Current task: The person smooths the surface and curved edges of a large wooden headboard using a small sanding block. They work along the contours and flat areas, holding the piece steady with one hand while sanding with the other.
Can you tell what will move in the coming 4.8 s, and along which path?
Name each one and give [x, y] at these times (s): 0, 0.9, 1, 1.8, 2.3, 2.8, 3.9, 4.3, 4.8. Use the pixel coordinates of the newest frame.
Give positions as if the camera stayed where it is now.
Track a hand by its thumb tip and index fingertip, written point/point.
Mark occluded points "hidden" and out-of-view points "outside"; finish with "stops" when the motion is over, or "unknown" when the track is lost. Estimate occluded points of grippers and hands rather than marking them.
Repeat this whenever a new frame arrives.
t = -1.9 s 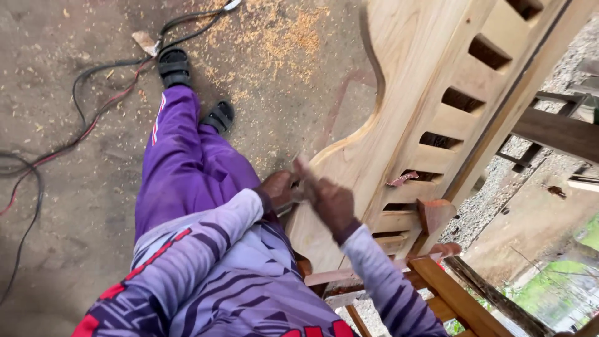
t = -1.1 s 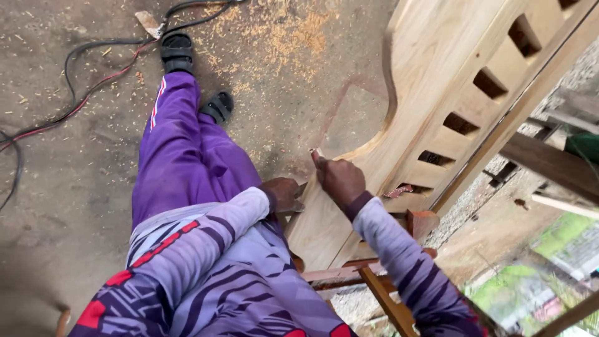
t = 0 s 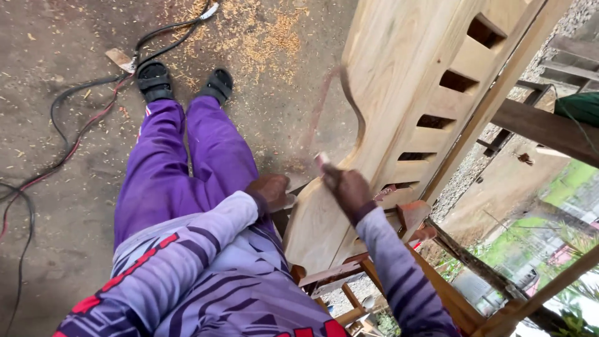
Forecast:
reddish-brown sandpaper-wrapped sanding stick: [341, 182] [347, 180] [339, 187] [346, 173] [349, 184] [334, 188] [337, 186] [335, 185] [328, 190]
left hand: [292, 199]/[284, 192] [298, 204]/[292, 197] [300, 203]/[291, 195] [301, 207]/[292, 197] [301, 207]/[291, 198] [303, 209]/[293, 200] [306, 207]/[295, 199] [305, 204]/[294, 197] [308, 202]/[293, 198]
right hand: [322, 180]/[322, 170] [330, 175]/[327, 167] [334, 174]/[331, 170] [334, 155]/[340, 168] [335, 166]/[340, 174] [318, 168]/[325, 168] [313, 175]/[321, 175] [316, 172]/[324, 176] [314, 174]/[315, 175]

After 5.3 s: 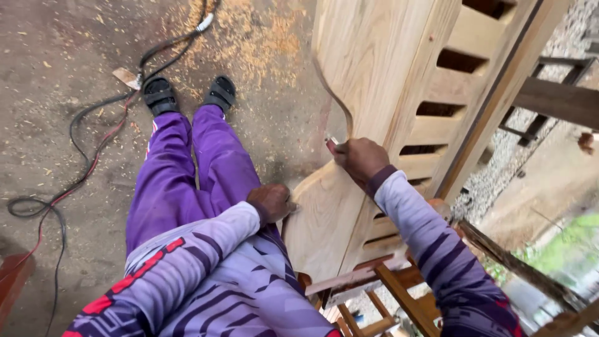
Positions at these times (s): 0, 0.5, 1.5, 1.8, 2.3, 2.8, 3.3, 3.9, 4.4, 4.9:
reddish-brown sandpaper-wrapped sanding stick: [352, 166] [349, 181] [339, 188] [345, 189] [332, 204] [351, 168] [357, 163] [358, 154] [356, 152] [357, 165]
right hand: [334, 158]/[335, 158] [328, 159]/[341, 170] [322, 173]/[326, 174] [321, 161]/[333, 168] [317, 181]/[319, 177] [335, 163]/[330, 150] [342, 152]/[332, 136] [341, 139]/[351, 147] [336, 137]/[351, 149] [338, 144]/[349, 149]

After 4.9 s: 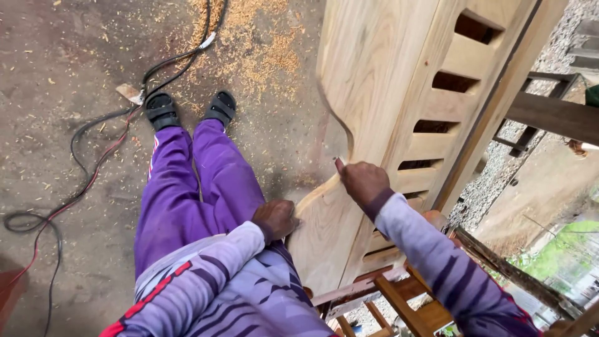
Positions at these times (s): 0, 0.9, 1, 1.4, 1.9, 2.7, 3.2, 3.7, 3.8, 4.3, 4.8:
reddish-brown sandpaper-wrapped sanding stick: [356, 185] [354, 175] [357, 187] [367, 182] [383, 195] [373, 158] [368, 158] [360, 131] [366, 131] [355, 133] [366, 106]
left hand: [299, 222]/[289, 216] [301, 223]/[289, 216] [301, 222]/[289, 216] [300, 222]/[290, 215] [307, 211]/[298, 203] [275, 184]/[269, 184] [245, 141]/[239, 138] [240, 127]/[236, 126] [240, 123]/[236, 121] [244, 123]/[239, 122] [259, 142]/[255, 141]
right hand: [337, 165]/[347, 170] [346, 163]/[344, 157] [346, 168]/[340, 156] [358, 176]/[343, 154] [368, 174]/[370, 158] [366, 155]/[349, 141] [359, 153]/[340, 137] [351, 135]/[333, 119] [352, 141]/[336, 126] [344, 132]/[326, 119] [354, 115]/[338, 102]

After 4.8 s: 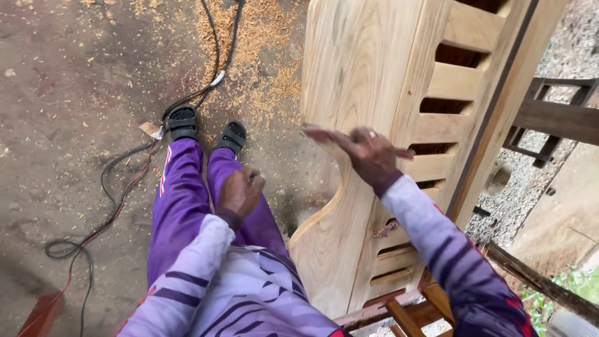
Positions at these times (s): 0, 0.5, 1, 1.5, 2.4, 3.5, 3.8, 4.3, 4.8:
reddish-brown sandpaper-wrapped sanding stick: [358, 143] [362, 169] [350, 143] [345, 172] [347, 139] [327, 185] [330, 186] [334, 174] [334, 164]
left hand: [263, 180]/[260, 178] [267, 183]/[261, 179] [270, 183]/[266, 178] [263, 164]/[257, 161] [259, 176]/[254, 173] [326, 190]/[325, 185] [335, 183]/[327, 180] [339, 169]/[327, 167] [332, 152]/[319, 159]
right hand: [348, 151]/[331, 142] [350, 166]/[332, 155] [343, 153]/[329, 144] [337, 171]/[332, 160] [340, 145]/[322, 138] [318, 198]/[335, 181] [358, 189]/[375, 182] [355, 189]/[368, 180] [352, 188]/[365, 179]

